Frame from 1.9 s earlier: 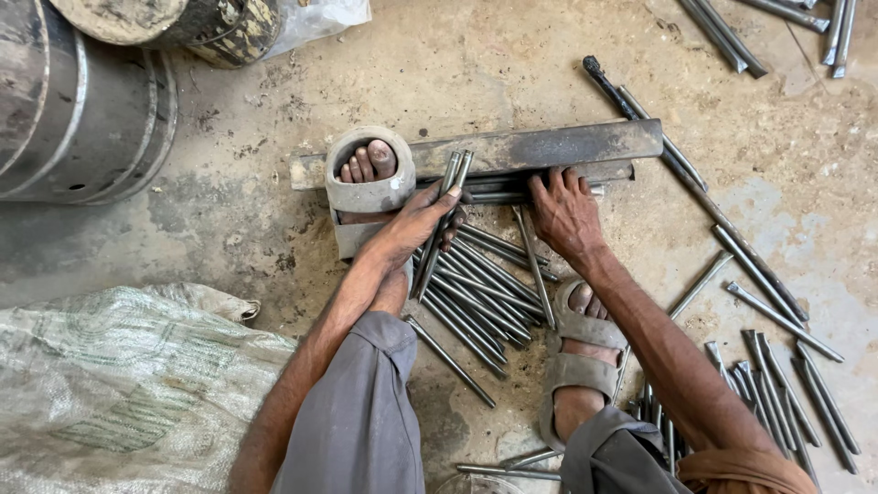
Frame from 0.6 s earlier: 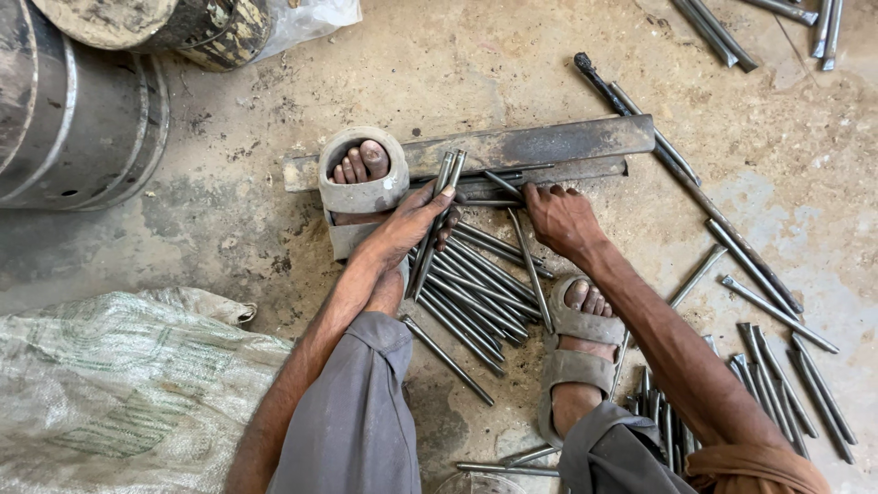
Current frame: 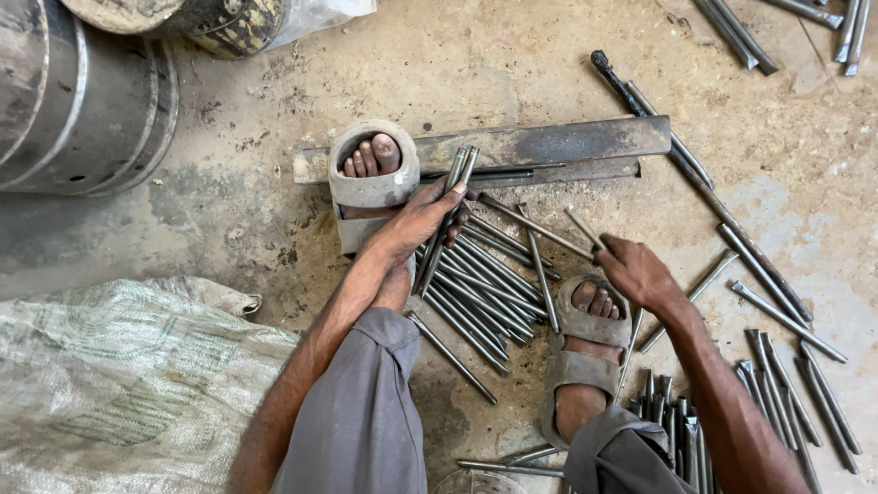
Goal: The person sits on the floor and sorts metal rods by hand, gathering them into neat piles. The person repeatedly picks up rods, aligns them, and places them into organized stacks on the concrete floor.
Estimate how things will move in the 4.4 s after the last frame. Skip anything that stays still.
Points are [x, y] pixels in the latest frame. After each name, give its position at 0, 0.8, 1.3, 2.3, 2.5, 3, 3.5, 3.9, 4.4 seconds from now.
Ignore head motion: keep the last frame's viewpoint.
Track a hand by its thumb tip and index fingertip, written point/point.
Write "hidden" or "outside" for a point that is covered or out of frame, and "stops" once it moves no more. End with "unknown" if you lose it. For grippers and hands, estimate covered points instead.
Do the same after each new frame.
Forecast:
pair of steel rods: [446, 220] [469, 224] [460, 224] [467, 234] stops
two thin steel rods: [556, 236] [563, 238] [520, 254] hidden hidden hidden hidden hidden hidden
large bundle of steel rods: [483, 294] [483, 294] [483, 294] [496, 308] stops
single steel rod: [540, 272] [540, 272] [553, 255] hidden hidden hidden hidden hidden hidden
left hand: [462, 188]/[472, 197] [486, 193]/[494, 204] [478, 194]/[488, 203] [487, 202]/[495, 209] [488, 203]/[498, 212] [485, 200]/[494, 200] [484, 198]/[494, 208] stops
right hand: [599, 251]/[598, 258] [570, 258]/[574, 259] [527, 287]/[545, 258] [513, 291]/[529, 263] [522, 272]/[539, 246] [514, 260]/[543, 229] [493, 297]/[518, 255] [493, 295]/[517, 248] [480, 340]/[512, 257]

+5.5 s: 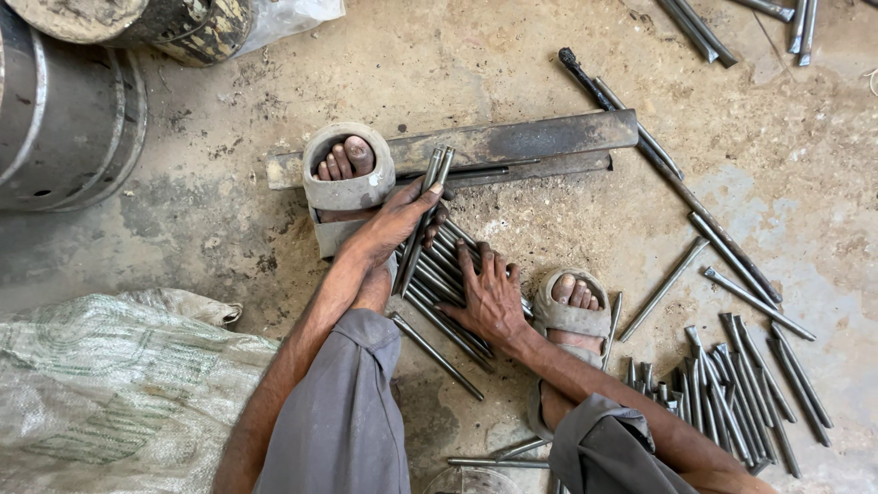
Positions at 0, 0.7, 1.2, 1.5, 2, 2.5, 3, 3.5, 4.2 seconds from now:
pair of steel rods: [423, 220] [442, 218] [442, 216] [441, 218] [361, 168] [284, 251] [302, 251] [310, 246] [314, 274]
large bundle of steel rods: [450, 291] [476, 279] [477, 278] [473, 278] [453, 274] [441, 273] [424, 275] [429, 270] [433, 273]
left hand: [438, 189]/[449, 197] [469, 189]/[477, 196] [469, 186]/[478, 194] [465, 189]/[474, 196] [359, 139]/[379, 140] [276, 213]/[277, 217] [308, 249]/[299, 253] [319, 252]/[290, 246] [398, 301]/[377, 302]
right hand: [439, 310]/[465, 243] [468, 302]/[493, 242] [466, 299]/[492, 240] [465, 299]/[491, 241] [450, 295]/[475, 235] [442, 296]/[465, 234] [428, 299]/[454, 235] [431, 294]/[456, 232] [434, 295]/[463, 233]

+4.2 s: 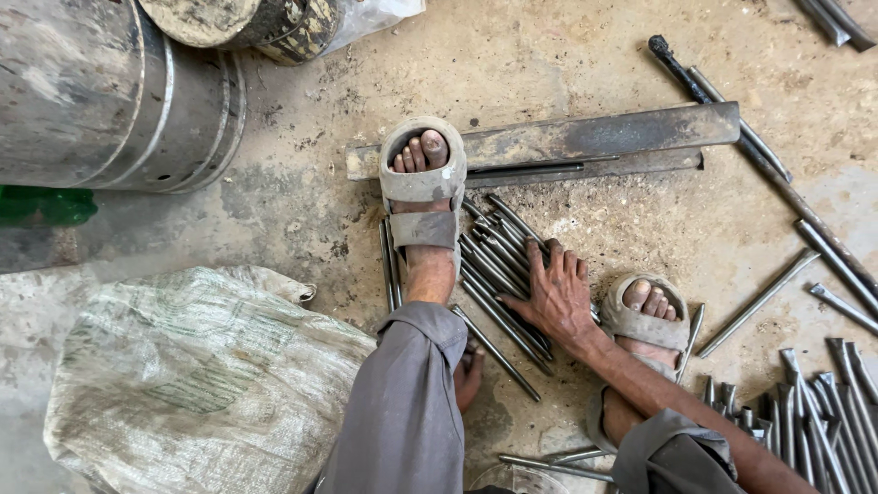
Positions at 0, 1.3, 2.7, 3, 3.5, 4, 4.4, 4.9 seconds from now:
large bundle of steel rods: [503, 279] [509, 292] [490, 296] [492, 297] [491, 297] [496, 298] [492, 297] [485, 297]
left hand: [466, 302]/[445, 301] [515, 322]/[479, 318] [476, 289]/[472, 295] [491, 300]/[492, 307] [499, 302]/[494, 308] [502, 307]/[484, 312] [494, 311]/[480, 309] [490, 306]/[452, 303]
right hand: [503, 301]/[536, 241] [508, 307]/[554, 277] [486, 310]/[522, 274] [497, 308]/[527, 278] [500, 305]/[527, 282] [488, 308]/[529, 287] [487, 309]/[527, 282] [482, 309]/[519, 279]

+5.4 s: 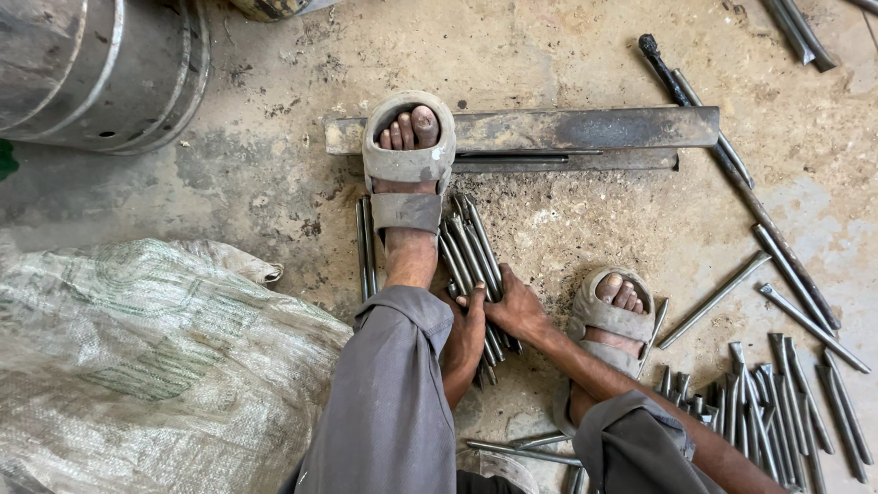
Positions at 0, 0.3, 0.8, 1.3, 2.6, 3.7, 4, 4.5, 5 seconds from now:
large bundle of steel rods: [476, 280] [473, 282] [471, 281] [474, 285] [477, 287] [464, 286] [400, 323] [242, 415] [209, 148]
flat-tipped steel rod: hidden hidden hidden hidden hidden [482, 287] [500, 289] [497, 305] [485, 281]
left hand: [477, 292]/[435, 286] [472, 295]/[431, 289] [475, 297]/[433, 288] [479, 300]/[435, 286] [455, 276]/[408, 259] [366, 432]/[348, 394] [386, 438]/[370, 399] [240, 457]/[264, 414] [233, 135]/[188, 124]
right hand: [471, 300]/[502, 265] [470, 299]/[503, 259] [474, 300]/[497, 262] [468, 298]/[501, 269] [482, 317]/[513, 273] [469, 380]/[474, 334] [477, 384]/[484, 337] [470, 357]/[485, 329] [468, 327]/[482, 292]

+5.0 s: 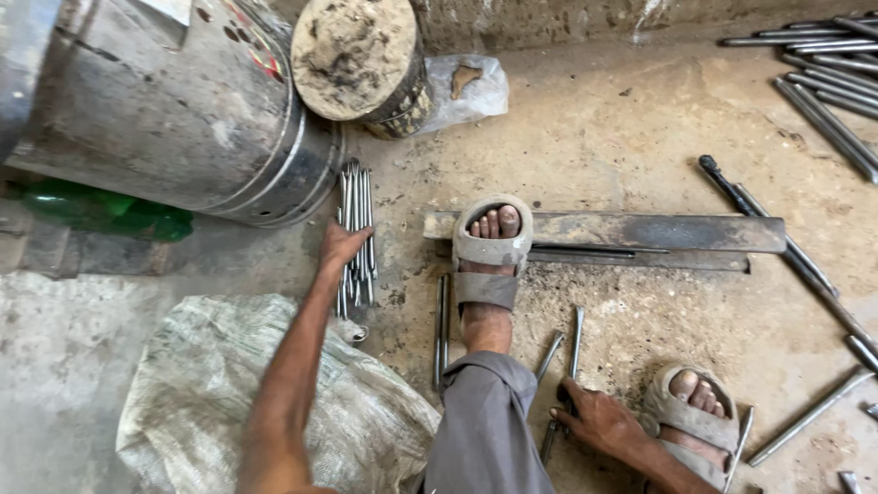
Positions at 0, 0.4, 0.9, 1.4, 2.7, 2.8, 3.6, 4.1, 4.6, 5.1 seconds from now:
large bundle of steel rods: [355, 236] [397, 230] [361, 230] stops
flat-tipped steel rod: [572, 368] [599, 357] [574, 324] [572, 286] hidden hidden hidden hidden hidden hidden
flat-tipped steel rod: [546, 361] [546, 361] [546, 361] [546, 361] [566, 389] [572, 387] [544, 285] [435, 207] hidden hidden
left hand: [379, 228]/[345, 218] [402, 234]/[340, 212] [485, 285]/[468, 269] [556, 301]/[567, 283] [448, 296]/[442, 284] [454, 301]/[451, 289] [553, 293]/[558, 298] [441, 204]/[411, 194] [470, 314]/[457, 293] [449, 462]/[439, 424]
right hand: [555, 411]/[568, 378] [594, 411]/[591, 376] [608, 360]/[601, 350] [585, 356]/[580, 344] [554, 391]/[559, 367] [562, 384]/[566, 363] [584, 326]/[589, 292] [620, 352]/[625, 333] [743, 445]/[754, 425] outside

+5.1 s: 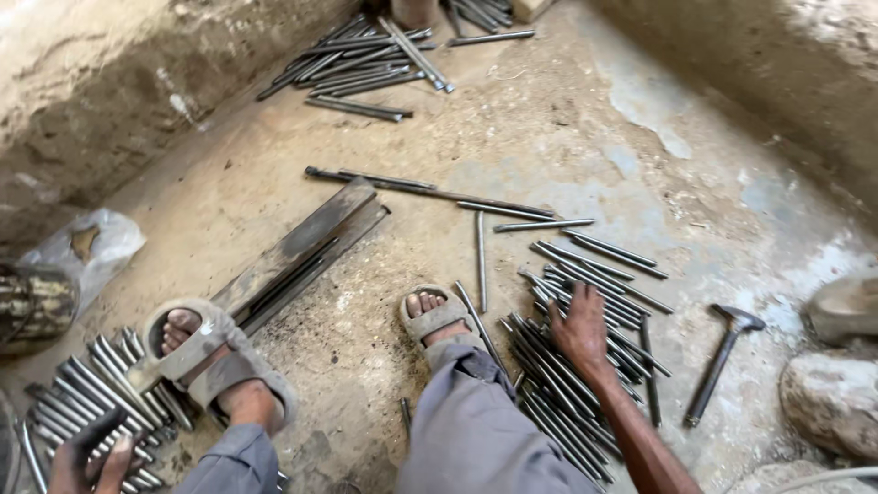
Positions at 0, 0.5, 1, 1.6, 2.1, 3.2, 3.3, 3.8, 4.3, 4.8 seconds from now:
two flat-tipped steel rods: hidden hidden [702, 429] [695, 412] [583, 296] [391, 188] stops
small bunch of steel rods: hidden hidden hidden hidden hidden hidden hidden [526, 248] [516, 242] [442, 191]
left hand: [123, 434]/[106, 422] outside outside outside [195, 402]/[196, 377] [375, 213]/[380, 211] [373, 215]/[384, 216] [358, 213]/[375, 216] stops
right hand: [550, 300]/[571, 284] [639, 386]/[655, 374] [696, 424]/[699, 416] [679, 413]/[693, 397] [588, 324]/[599, 317] [421, 172]/[425, 158] [455, 175]/[460, 171] [526, 264]/[545, 251] [521, 261]/[538, 237] [455, 209]/[460, 203]

